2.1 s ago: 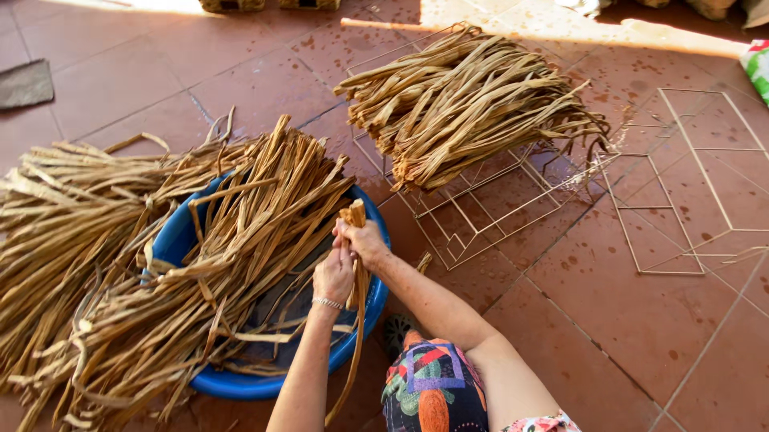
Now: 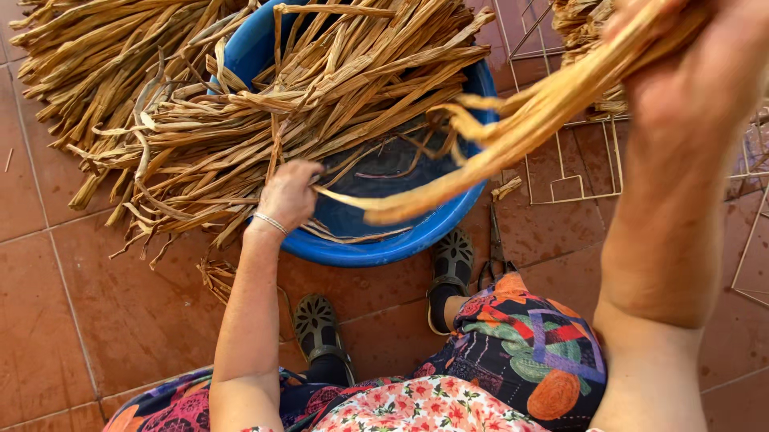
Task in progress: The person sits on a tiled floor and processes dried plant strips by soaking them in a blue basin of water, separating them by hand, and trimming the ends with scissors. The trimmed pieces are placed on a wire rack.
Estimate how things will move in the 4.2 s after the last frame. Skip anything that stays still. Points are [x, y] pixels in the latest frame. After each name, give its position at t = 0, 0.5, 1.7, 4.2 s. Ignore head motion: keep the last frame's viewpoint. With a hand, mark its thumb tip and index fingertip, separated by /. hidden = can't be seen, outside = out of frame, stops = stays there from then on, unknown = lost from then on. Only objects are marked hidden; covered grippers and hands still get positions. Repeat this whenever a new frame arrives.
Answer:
small bundle of dried plant strips: hidden [568, 197] [456, 156] [448, 84]
left hand: [312, 182]/[319, 170] [371, 128]/[380, 122] [457, 118]/[453, 118] [338, 145]/[326, 133]

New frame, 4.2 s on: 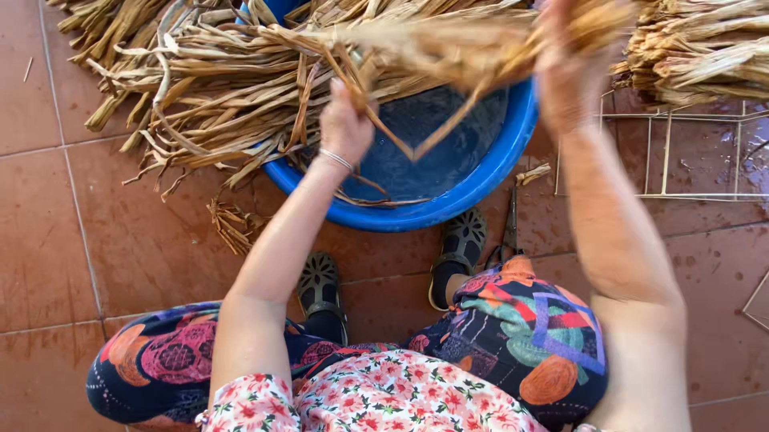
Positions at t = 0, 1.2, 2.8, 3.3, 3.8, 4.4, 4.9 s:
small bundle of dried plant strips: [493, 50] [502, 5] [260, 44] [391, 45] [665, 98] [646, 122] [657, 32]
wire rack: [673, 144] [673, 144] [673, 144] [673, 144] [673, 144] [703, 177] [687, 176]
left hand: [365, 101]/[354, 86] [337, 144]/[333, 86] outside outside [654, 77]/[660, 74] [657, 129]/[653, 132] [520, 123]/[517, 127]

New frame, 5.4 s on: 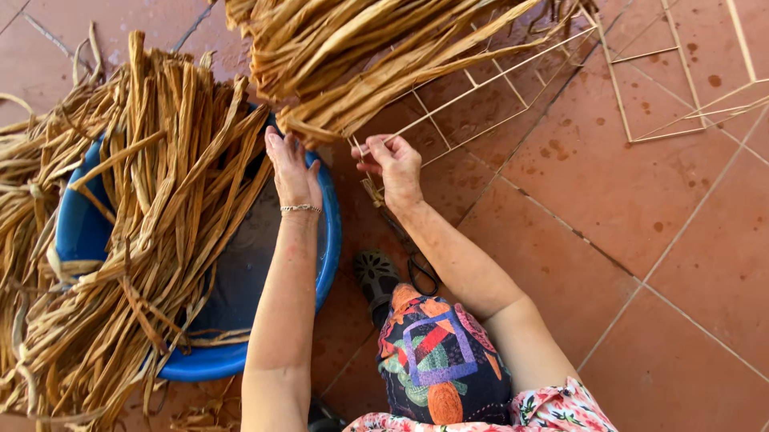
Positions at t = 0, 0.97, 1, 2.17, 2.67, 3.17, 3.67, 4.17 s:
large bundle of dried plant strips: [138, 246] [138, 246] [138, 246] [195, 267] outside [28, 263] [41, 342] hidden
wire rack: [463, 96] [445, 64] [445, 64] [445, 64] [445, 64] [445, 64] [445, 64] hidden
wide dried plant strip: hidden hidden hidden [240, 224] [52, 245] outside stops
left hand: [272, 140]/[275, 126] [282, 276]/[271, 267] [274, 266]/[267, 262] [239, 259]/[213, 222] [39, 238]/outside [44, 233]/outside [218, 250]/[205, 240] unknown
right hand: [374, 140]/[371, 141] [313, 232]/[309, 218] [317, 238]/[313, 225] [213, 218]/[204, 219] outside/[12, 187] [89, 159]/[102, 160] [217, 191]/[217, 181] [181, 234]/[171, 226]

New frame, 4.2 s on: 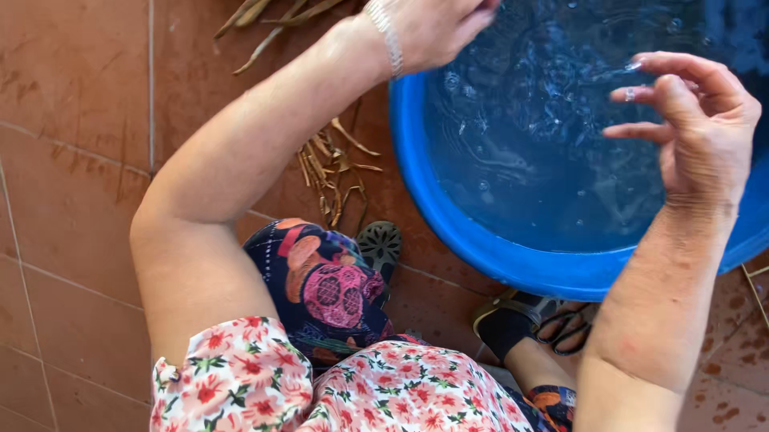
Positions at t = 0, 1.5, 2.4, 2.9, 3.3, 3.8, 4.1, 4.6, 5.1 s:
bunch of plant scraps: [330, 168] [328, 189] [354, 170] [356, 170] [407, 147] [439, 142] [493, 149] outside outside
thin dried plant strip: hidden hidden [360, 245] [358, 246] [357, 234] [354, 233] [374, 233] [570, 373] [636, 375]
right hand: [637, 100]/[648, 77] [367, 209]/[367, 164] [354, 186]/[359, 176] [369, 171]/[369, 159] [413, 140]/[418, 125] [440, 143]/[447, 129] [487, 149]/[494, 137] outside outside

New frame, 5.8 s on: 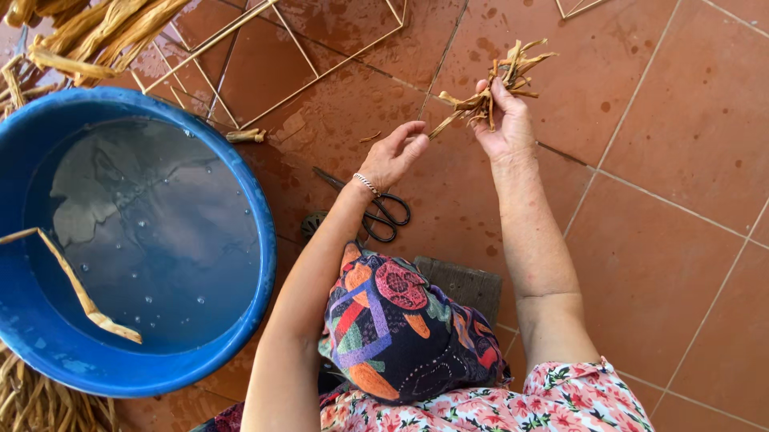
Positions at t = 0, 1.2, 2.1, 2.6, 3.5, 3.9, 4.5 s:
bunch of plant scraps: [505, 82] [430, 98] stops
thin dried plant strip: [440, 127] [177, 190] [177, 223] [188, 216] [198, 223] [198, 222] [195, 202]
wide dried plant strip: [66, 270] [66, 270] [66, 270] [66, 270] [66, 270] [66, 270] [83, 258]
left hand: [423, 148]/[419, 128] [153, 156]/[170, 148] [94, 195]/[105, 195] [196, 205]/[208, 203] [198, 263]/[215, 268] [195, 297]/[209, 303] [147, 275]/[133, 287]
right hand: [499, 79]/[497, 77] [385, 162]/[358, 148] [235, 220]/[223, 210] [235, 218]/[242, 207] [179, 180]/[174, 193] [188, 157]/[185, 169] [164, 194]/[177, 196]

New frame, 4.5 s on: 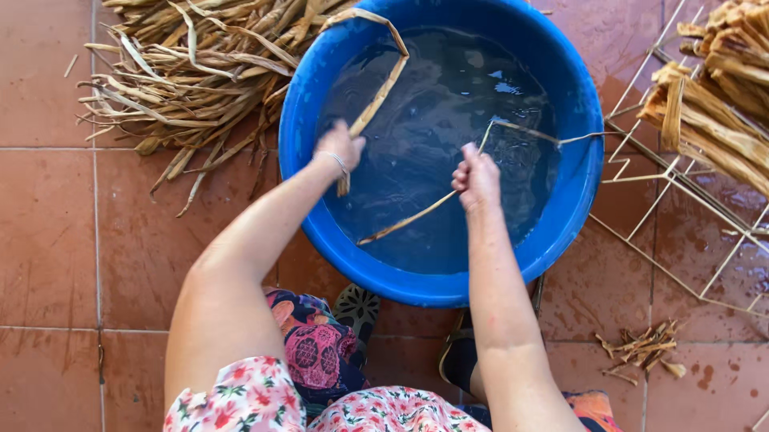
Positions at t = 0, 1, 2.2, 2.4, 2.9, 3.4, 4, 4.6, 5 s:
thin dried plant strip: [469, 168] [469, 171] [446, 196] [500, 187] [467, 197] [477, 166] [487, 181] [460, 153] [477, 153]
wide dried plant strip: [384, 90] [422, 150] [477, 139] [479, 157] [503, 162] [492, 159] [507, 175] [476, 143] [489, 141]
left hand: [369, 140]/[348, 128] [430, 170]/[415, 164] [475, 133]/[463, 126] [477, 157]/[471, 162] [474, 184]/[463, 201] [447, 186]/[448, 201] [407, 223]/[404, 235] [416, 192]/[414, 205] [437, 189]/[432, 206]
right hand: [469, 140]/[467, 149] [457, 181]/[460, 192] [438, 195]/[434, 197] [500, 176]/[486, 177] [496, 151]/[483, 153] [516, 125]/[513, 123] [558, 137]/[559, 129] [438, 152]/[426, 163] [458, 142]/[451, 145]

